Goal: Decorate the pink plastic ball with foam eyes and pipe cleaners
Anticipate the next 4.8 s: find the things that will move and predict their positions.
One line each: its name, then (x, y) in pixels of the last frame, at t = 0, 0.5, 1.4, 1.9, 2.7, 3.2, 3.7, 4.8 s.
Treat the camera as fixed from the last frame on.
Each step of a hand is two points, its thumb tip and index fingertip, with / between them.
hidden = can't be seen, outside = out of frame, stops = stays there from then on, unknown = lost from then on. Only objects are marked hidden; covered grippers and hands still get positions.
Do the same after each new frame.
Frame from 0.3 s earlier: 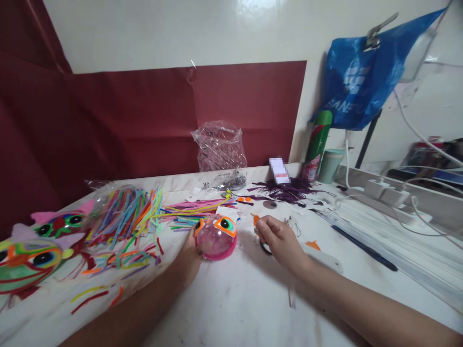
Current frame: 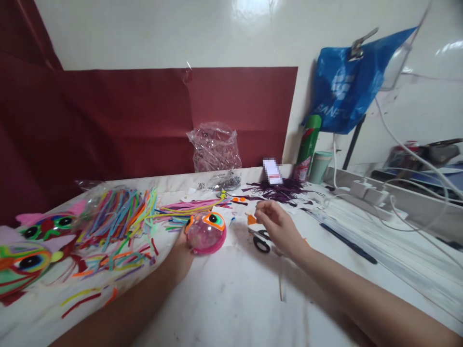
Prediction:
pink plastic ball with foam eyes: (206, 234) (206, 233) (211, 239) (209, 239) (208, 237) (218, 245) (219, 248) (195, 229)
left hand: (203, 235)/(202, 215) (203, 233)/(200, 216) (212, 249)/(199, 222) (215, 254)/(202, 222) (215, 249)/(201, 220) (216, 265)/(209, 226) (219, 270)/(210, 228) (195, 232)/(182, 218)
right hand: (257, 210)/(258, 212) (294, 253)/(294, 255) (287, 230)/(286, 230) (288, 220)/(283, 215) (273, 213)/(269, 209) (258, 216)/(258, 214) (252, 214)/(252, 211) (305, 246)/(297, 235)

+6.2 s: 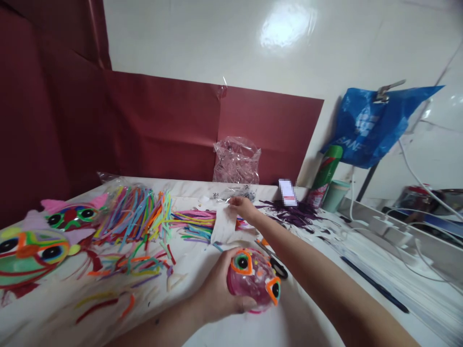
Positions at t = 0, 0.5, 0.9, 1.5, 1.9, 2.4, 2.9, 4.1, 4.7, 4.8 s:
pink plastic ball with foam eyes: (252, 280) (250, 277) (249, 272) (240, 260) (236, 255) (252, 272) (252, 272) (252, 272) (244, 261) (242, 259)
long red pipe cleaner: hidden hidden (219, 211) (224, 203) (255, 205) (252, 295) outside outside (298, 282) (286, 277)
left hand: (257, 309)/(247, 251) (258, 304)/(247, 248) (254, 297)/(243, 245) (247, 277)/(235, 240) (234, 259)/(220, 234) (282, 260)/(270, 254) (267, 343)/outside outside (230, 273)/(222, 238) (239, 273)/(222, 229)

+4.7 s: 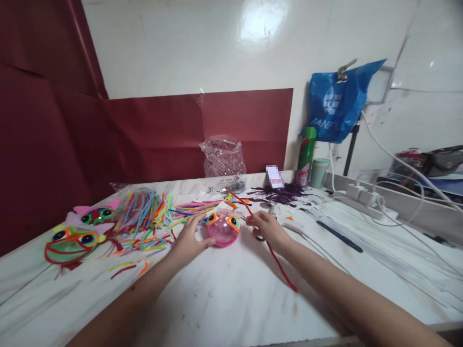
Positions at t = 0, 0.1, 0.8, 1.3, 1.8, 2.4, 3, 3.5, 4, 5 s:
pink plastic ball with foam eyes: (222, 228) (222, 229) (218, 230) (214, 229) (210, 230) (214, 234) (216, 237) (212, 234) (214, 235) (215, 231)
long red pipe cleaner: (265, 239) (257, 238) (248, 234) (256, 223) (259, 226) (257, 242) (258, 237) (252, 238) (251, 240) (248, 246)
left hand: (213, 239)/(207, 216) (220, 238)/(208, 211) (210, 228)/(211, 213) (211, 229)/(204, 213) (211, 231)/(200, 215) (220, 242)/(205, 218) (219, 244)/(207, 218) (218, 240)/(205, 219) (217, 236)/(206, 219) (217, 239)/(217, 247)
right hand: (248, 214)/(251, 221) (243, 213)/(245, 219) (228, 217)/(236, 223) (242, 204)/(243, 216) (241, 213)/(241, 219) (236, 226)/(232, 228) (237, 219)/(234, 223) (236, 231)/(236, 237) (236, 235)/(234, 239) (231, 244)/(235, 253)

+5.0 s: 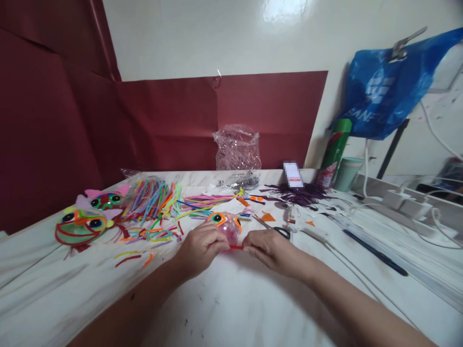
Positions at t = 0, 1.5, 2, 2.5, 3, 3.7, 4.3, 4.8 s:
long red pipe cleaner: (264, 253) (260, 242) (262, 241) (285, 249) (253, 252) (248, 230) (247, 246) (244, 244)
left hand: (229, 241)/(227, 249) (228, 237)/(220, 212) (222, 229)/(221, 213) (227, 236)/(225, 221) (226, 238)/(229, 238) (219, 228)/(218, 232) (230, 251)/(228, 217) (225, 237)/(229, 218)
right hand: (245, 247)/(247, 258) (240, 237)/(243, 246) (238, 243)/(236, 243) (242, 238)/(236, 241) (239, 245)/(239, 254) (247, 231)/(245, 239) (245, 241)/(249, 253) (245, 240)/(246, 250)

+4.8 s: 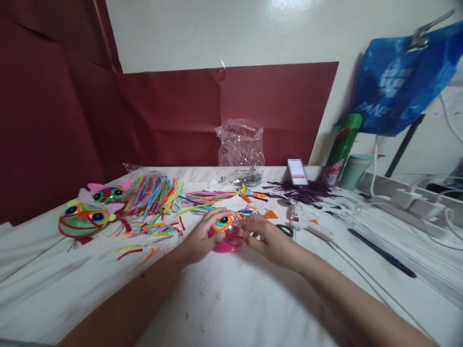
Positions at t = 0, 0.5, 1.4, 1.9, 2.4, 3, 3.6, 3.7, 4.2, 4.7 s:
long red pipe cleaner: (246, 241) (248, 234) (252, 224) (250, 225) (252, 228) (250, 226) stops
left hand: (227, 233)/(231, 214) (225, 232)/(228, 213) (211, 224)/(213, 207) (196, 217)/(201, 203) (200, 226)/(204, 197) (203, 224)/(207, 198) (202, 223)/(209, 201) (202, 222)/(210, 201) (204, 221)/(209, 198) (212, 229)/(216, 201)
right hand: (247, 237)/(248, 246) (248, 234)/(248, 240) (243, 221)/(244, 227) (248, 225)/(248, 227) (249, 225)/(249, 226) (246, 225)/(246, 226) (247, 222)/(248, 227) (246, 223)/(248, 227) (249, 219)/(249, 225) (248, 222)/(250, 230)

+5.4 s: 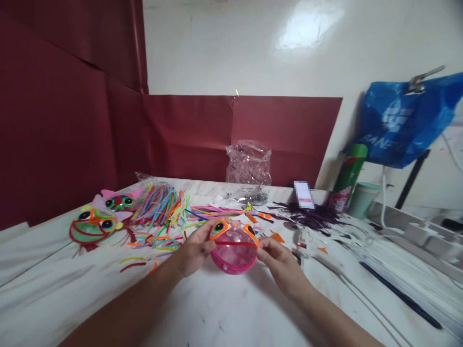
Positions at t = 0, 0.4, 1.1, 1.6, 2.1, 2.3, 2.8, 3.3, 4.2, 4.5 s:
long red pipe cleaner: (258, 246) (256, 251) (254, 252) (254, 254) (256, 268) (257, 264) (255, 246) (255, 249) (254, 250) (256, 246)
left hand: (216, 244)/(226, 220) (211, 241)/(219, 216) (212, 241)/(218, 216) (211, 242)/(219, 217) (211, 262)/(219, 223) (213, 257)/(221, 220) (214, 237)/(222, 218) (214, 239)/(226, 222) (216, 238)/(227, 228) (223, 239)/(232, 223)
right hand: (257, 247)/(258, 254) (256, 250)/(257, 257) (254, 252)/(256, 259) (255, 253)/(255, 259) (260, 258)/(256, 262) (259, 255)/(256, 259) (255, 246)/(257, 253) (252, 249)/(256, 256) (254, 248)/(257, 256) (253, 245)/(260, 256)

